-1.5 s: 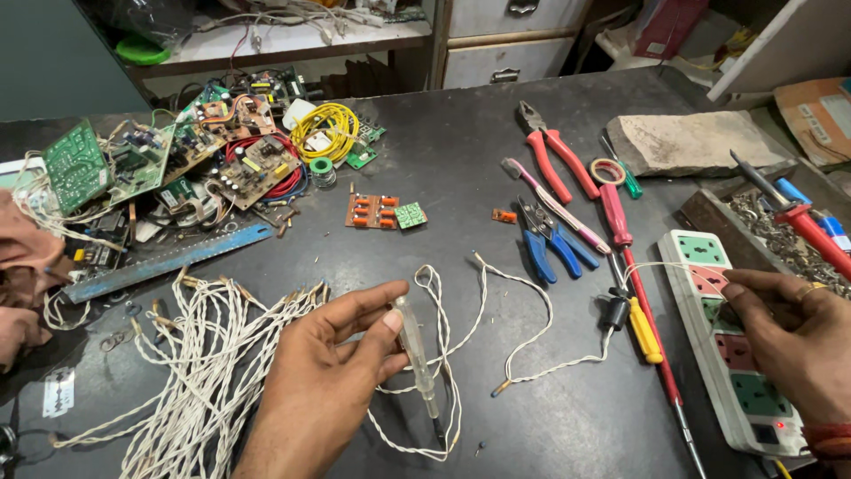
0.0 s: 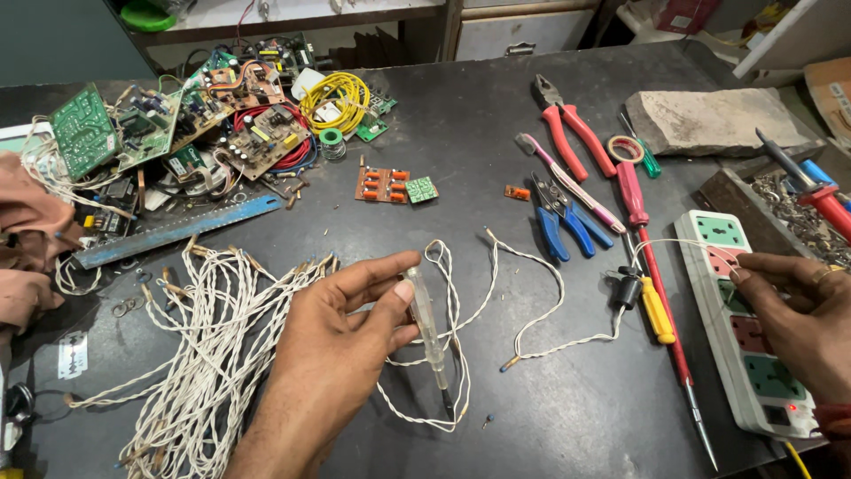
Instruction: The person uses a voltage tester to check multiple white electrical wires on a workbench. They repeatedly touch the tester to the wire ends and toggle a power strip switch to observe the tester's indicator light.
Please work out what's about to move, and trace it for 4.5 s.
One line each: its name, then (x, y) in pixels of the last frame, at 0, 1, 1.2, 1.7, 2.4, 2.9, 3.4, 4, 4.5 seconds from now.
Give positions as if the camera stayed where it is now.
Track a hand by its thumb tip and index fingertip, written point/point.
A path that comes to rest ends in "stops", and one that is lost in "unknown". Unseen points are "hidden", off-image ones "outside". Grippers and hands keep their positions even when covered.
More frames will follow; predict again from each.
right hand: (739, 271)/(743, 259) (748, 275)/(751, 263) (749, 273)/(753, 261) (747, 275)/(752, 261) (774, 267)/(767, 255) (772, 268)/(769, 257) (754, 272)/(756, 261) (765, 266)/(764, 256) (780, 263)/(768, 253)

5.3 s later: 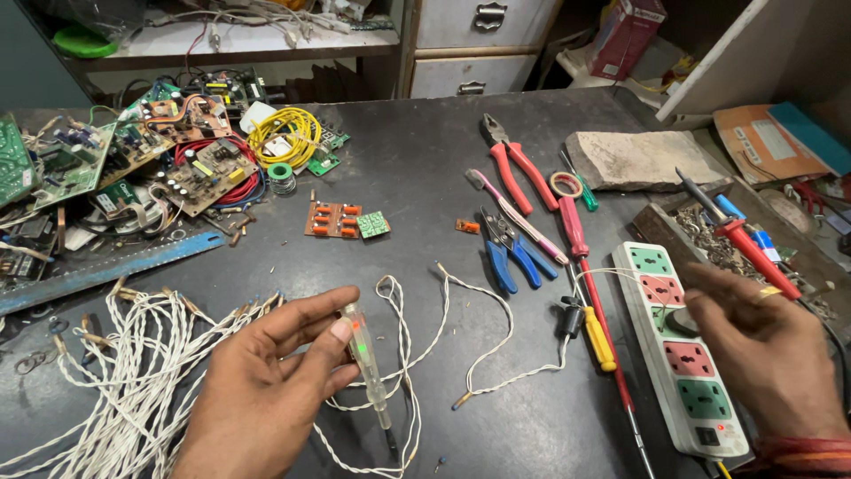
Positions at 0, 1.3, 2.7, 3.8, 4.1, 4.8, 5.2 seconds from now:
clear voltage tester: (367, 366) (296, 319) (284, 333) stops
twisted white wire with black cylinder: (509, 330) (465, 320) (414, 336) (416, 340) (408, 338) (416, 346) (413, 343)
blue-handled wire cutters: (507, 253) (507, 253) (499, 235) (506, 237) (494, 237) stops
left hand: (345, 333)/(351, 303) (309, 315)/(290, 273) (397, 334)/(396, 321) (383, 337)/(398, 337) (378, 339)/(391, 334) (394, 350)/(401, 351) (407, 348)/(407, 352)
right hand: (695, 299)/(694, 277) (480, 428)/(473, 400) (510, 260)/(518, 240) (517, 245)/(523, 231) (451, 340)/(451, 303) (507, 276)/(497, 257) (487, 267)/(504, 233)

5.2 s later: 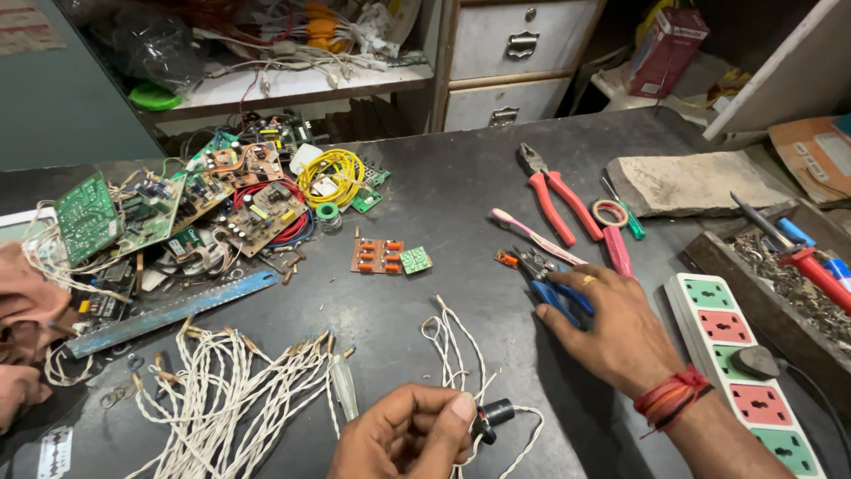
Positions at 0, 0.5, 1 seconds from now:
blue-handled wire cutters: (549, 289) (557, 302) (749, 271)
left hand: (464, 401)/(463, 404) (461, 400)/(458, 401) (452, 385)/(450, 386)
right hand: (540, 315)/(557, 278) (559, 305)/(574, 296) (776, 278)/(737, 276)

